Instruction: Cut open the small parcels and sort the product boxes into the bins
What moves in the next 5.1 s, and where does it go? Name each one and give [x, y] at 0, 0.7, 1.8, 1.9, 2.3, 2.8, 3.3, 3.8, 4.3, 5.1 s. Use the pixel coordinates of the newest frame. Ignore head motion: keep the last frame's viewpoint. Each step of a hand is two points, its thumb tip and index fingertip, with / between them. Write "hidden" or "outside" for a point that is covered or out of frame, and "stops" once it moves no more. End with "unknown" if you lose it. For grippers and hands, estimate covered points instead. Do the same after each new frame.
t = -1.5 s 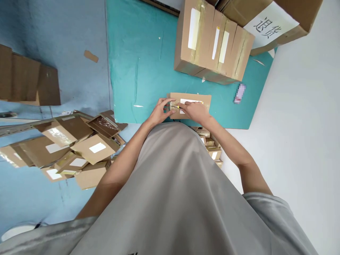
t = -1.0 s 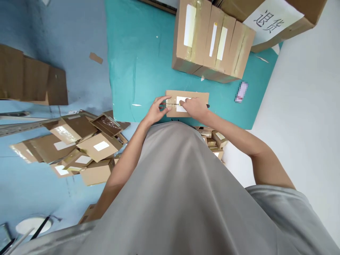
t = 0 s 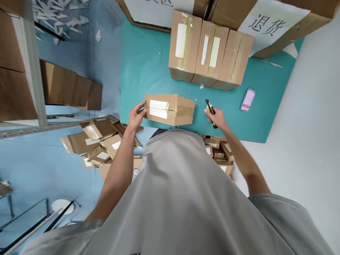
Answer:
small cardboard parcel: [170, 110] [183, 114] [180, 113] [181, 112] [181, 111] [183, 115] stops
yellow and black utility knife: [211, 113] [205, 122] [168, 123] [166, 122] [165, 122] [179, 121] [193, 120] [181, 124] [176, 130] [171, 126]
left hand: [148, 107]/[146, 101] [169, 110]/[168, 100] [169, 107]/[170, 103] [168, 107]/[169, 103] [167, 106]/[168, 102] [169, 106]/[169, 101] [168, 100]/[166, 101] [171, 108]/[169, 102] stops
right hand: [204, 109]/[206, 114] [196, 115]/[199, 118] [165, 123]/[171, 116] [164, 124]/[170, 116] [165, 128]/[170, 121] unknown

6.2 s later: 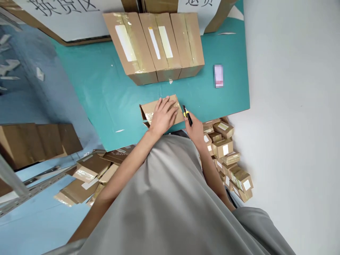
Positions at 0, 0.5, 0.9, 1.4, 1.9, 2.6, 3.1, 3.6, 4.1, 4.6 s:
yellow and black utility knife: [188, 117] [185, 116] [184, 117] [183, 113] [195, 123] [199, 106] [199, 109] stops
left hand: [176, 112]/[179, 108] [176, 112]/[179, 110] [176, 112]/[179, 110] [176, 110]/[180, 110] [176, 111]/[179, 109] [148, 118]/[137, 110] [151, 116]/[140, 109] [151, 112]/[137, 105] [171, 114]/[164, 105] [160, 126]/[161, 126]
right hand: [185, 117]/[184, 111] [185, 117]/[183, 108] [184, 118]/[184, 108] [182, 116]/[184, 109] [192, 123]/[196, 115] [193, 106]/[197, 101] [179, 103]/[172, 97] [175, 107]/[171, 102] [177, 106]/[176, 103] [173, 98]/[170, 96]

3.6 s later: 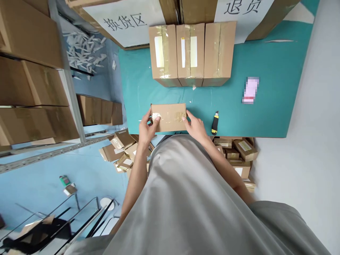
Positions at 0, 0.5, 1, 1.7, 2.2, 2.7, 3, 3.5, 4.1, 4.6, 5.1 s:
small cardboard parcel: [169, 118] [171, 116] [171, 118] [167, 118] [167, 118] [169, 118] [169, 118] [172, 114] [174, 116] [159, 118] [172, 115]
clear bubble wrap piece: hidden hidden [144, 96] [144, 96] [144, 96] [150, 96] [149, 97] [152, 87] [192, 59] [112, 89] [121, 110]
left hand: [159, 116]/[152, 106] [178, 121]/[175, 111] [166, 129]/[167, 129] [154, 127]/[151, 120] [148, 119]/[150, 117] [161, 101]/[156, 96] [166, 99]/[168, 98] [166, 89]/[168, 84] [160, 101]/[163, 100] [143, 95]/[138, 80] [150, 110]/[130, 95]
right hand: [183, 116]/[183, 110] [191, 113]/[193, 110] [186, 106]/[186, 104] [183, 104]/[186, 99] [195, 115]/[197, 106] [176, 105]/[181, 91] [172, 102]/[175, 93] [166, 92]/[173, 82] [205, 60]/[203, 67] [138, 99]/[144, 84] [193, 109]/[197, 106]

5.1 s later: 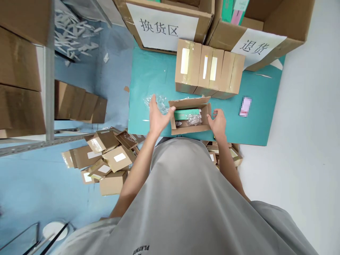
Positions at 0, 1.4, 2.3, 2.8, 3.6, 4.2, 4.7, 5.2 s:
clear bubble wrap piece: [194, 120] [180, 119] [161, 122] stops
green and pink product box: [186, 114] [186, 114] [185, 118] [189, 116] [189, 108] [176, 112] [166, 111] [159, 110]
left hand: [173, 110]/[154, 93] [180, 121]/[175, 110] [181, 123]/[185, 116] [177, 123]/[179, 105] [170, 104]/[162, 94] [159, 77]/[168, 86] [163, 90]/[163, 88] [157, 90]/[155, 86]
right hand: [208, 115]/[211, 112] [188, 122]/[187, 115] [191, 117]/[188, 114] [199, 122]/[195, 108] [198, 118]/[211, 96] [180, 127]/[177, 122] [176, 122]/[172, 123] [161, 130]/[174, 116]

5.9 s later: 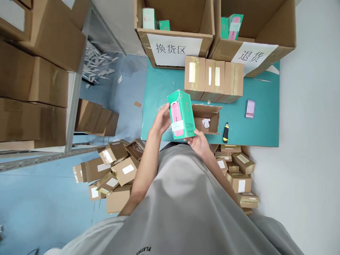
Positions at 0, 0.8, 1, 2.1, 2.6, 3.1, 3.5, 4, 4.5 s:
green and pink product box: [182, 115] [191, 114] [194, 111] [194, 108] [194, 108] [190, 105] [197, 105] stops
left hand: [170, 101]/[176, 103] [190, 104]/[177, 95] [190, 105]/[178, 95] [197, 103]/[180, 95] [188, 103]/[189, 105] [189, 101]/[176, 97] [190, 99]/[181, 97] [194, 105]/[190, 103] [198, 106]/[182, 96]
right hand: [192, 131]/[188, 128] [190, 133]/[197, 121] [197, 128]/[201, 119] [194, 125]/[199, 116] [203, 118]/[204, 123] [194, 125]/[196, 115] [205, 118]/[205, 114] [207, 118]/[204, 122] [195, 125]/[198, 116]

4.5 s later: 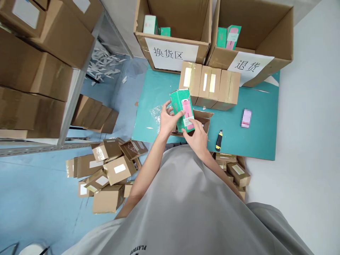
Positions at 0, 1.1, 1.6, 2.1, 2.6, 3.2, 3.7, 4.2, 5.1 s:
green and pink product box: [183, 111] [186, 109] [180, 124] [193, 113] [189, 110] [187, 115] [206, 114] [185, 74] [157, 27]
left hand: [185, 110]/[172, 99] [182, 128]/[178, 118] [172, 126]/[167, 106] [172, 128]/[170, 107] [180, 110]/[175, 92] [178, 107]/[174, 96] [202, 129]/[198, 121] [183, 88]/[179, 83] [155, 39]/[158, 45]
right hand: [181, 130]/[186, 120] [188, 127]/[192, 118] [183, 135]/[179, 125] [202, 117]/[204, 106] [205, 101]/[194, 109] [202, 119]/[189, 126] [218, 103]/[203, 105] [189, 80]/[187, 75] [159, 39]/[161, 47]

